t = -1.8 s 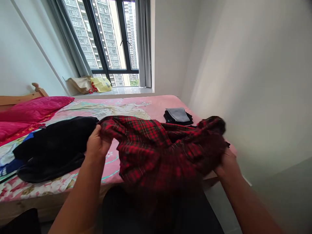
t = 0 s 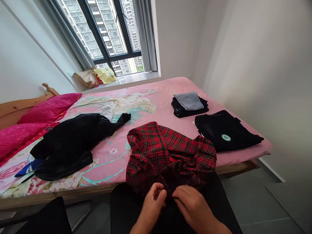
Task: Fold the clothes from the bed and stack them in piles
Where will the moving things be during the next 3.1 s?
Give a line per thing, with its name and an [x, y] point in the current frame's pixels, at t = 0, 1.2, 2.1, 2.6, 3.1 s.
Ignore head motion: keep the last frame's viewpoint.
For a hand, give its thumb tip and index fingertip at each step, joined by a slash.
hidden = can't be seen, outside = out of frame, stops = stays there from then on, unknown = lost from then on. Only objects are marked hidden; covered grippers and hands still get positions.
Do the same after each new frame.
red plaid skirt: [169, 158] [158, 184] [164, 209] [160, 210] [157, 195]
left hand: [166, 189]/[164, 191] outside/[168, 216] outside outside outside/[143, 233]
right hand: [179, 197]/[173, 199] [193, 222]/[190, 224] outside/[182, 229] [198, 199]/[197, 196] [184, 224]/[183, 203]

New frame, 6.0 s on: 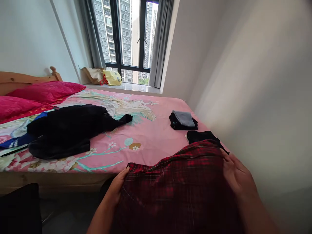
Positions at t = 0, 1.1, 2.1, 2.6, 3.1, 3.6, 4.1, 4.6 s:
red plaid skirt: [178, 192] [189, 204] [190, 181] [174, 190] [175, 182] [146, 213] [144, 214] [158, 197]
left hand: [134, 168]/[137, 170] outside/[217, 222] [141, 150]/[139, 153] [115, 192]/[116, 196] [124, 173]/[128, 173] outside [114, 205]/[117, 207] [163, 215]/[173, 211]
right hand: [231, 152]/[223, 149] [219, 214]/[213, 204] unknown

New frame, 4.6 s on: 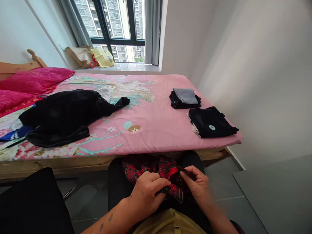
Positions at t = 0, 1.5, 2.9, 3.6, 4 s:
red plaid skirt: [155, 174] [164, 177] [165, 178] [165, 175] [163, 172]
left hand: [160, 189]/[170, 185] [186, 195]/[185, 199] [184, 200]/[182, 198] [181, 210]/[188, 196] [174, 178]/[178, 178]
right hand: [180, 172]/[181, 175] [199, 197]/[191, 199] [192, 203]/[191, 202] [192, 193]/[195, 196] [185, 193]/[180, 178]

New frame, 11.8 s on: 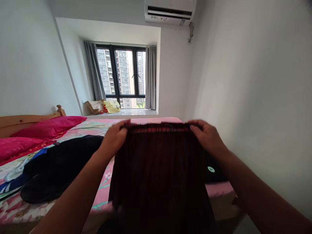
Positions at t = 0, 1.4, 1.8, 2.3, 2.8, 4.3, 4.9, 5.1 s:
red plaid skirt: [160, 175] [152, 169] [152, 168] [153, 173] stops
left hand: [125, 127]/[129, 121] [130, 207]/[132, 191] [127, 205]/[138, 191] [120, 218]/[134, 202] [157, 215]/[159, 196] [143, 201]/[143, 208] [139, 199]/[141, 199] [142, 191]/[145, 191]
right hand: [193, 125]/[190, 123] [181, 199]/[177, 185] [182, 196]/[174, 185] [186, 210]/[181, 197] [180, 201]/[178, 204] [174, 200]/[178, 200] stops

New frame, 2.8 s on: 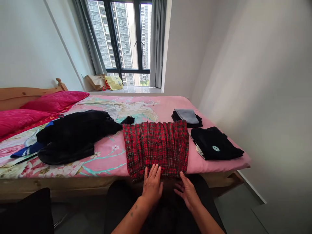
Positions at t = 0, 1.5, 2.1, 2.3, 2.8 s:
red plaid skirt: [156, 149] [156, 150] [157, 150] [156, 148] [157, 142]
left hand: [159, 182]/[162, 168] [146, 171]/[146, 176] [142, 169]/[144, 169] [145, 163]/[148, 163] [162, 168]/[162, 158]
right hand: [181, 173]/[179, 175] [176, 172]/[178, 171] [175, 172]/[178, 171] [174, 172]/[177, 170] [166, 167]/[166, 163]

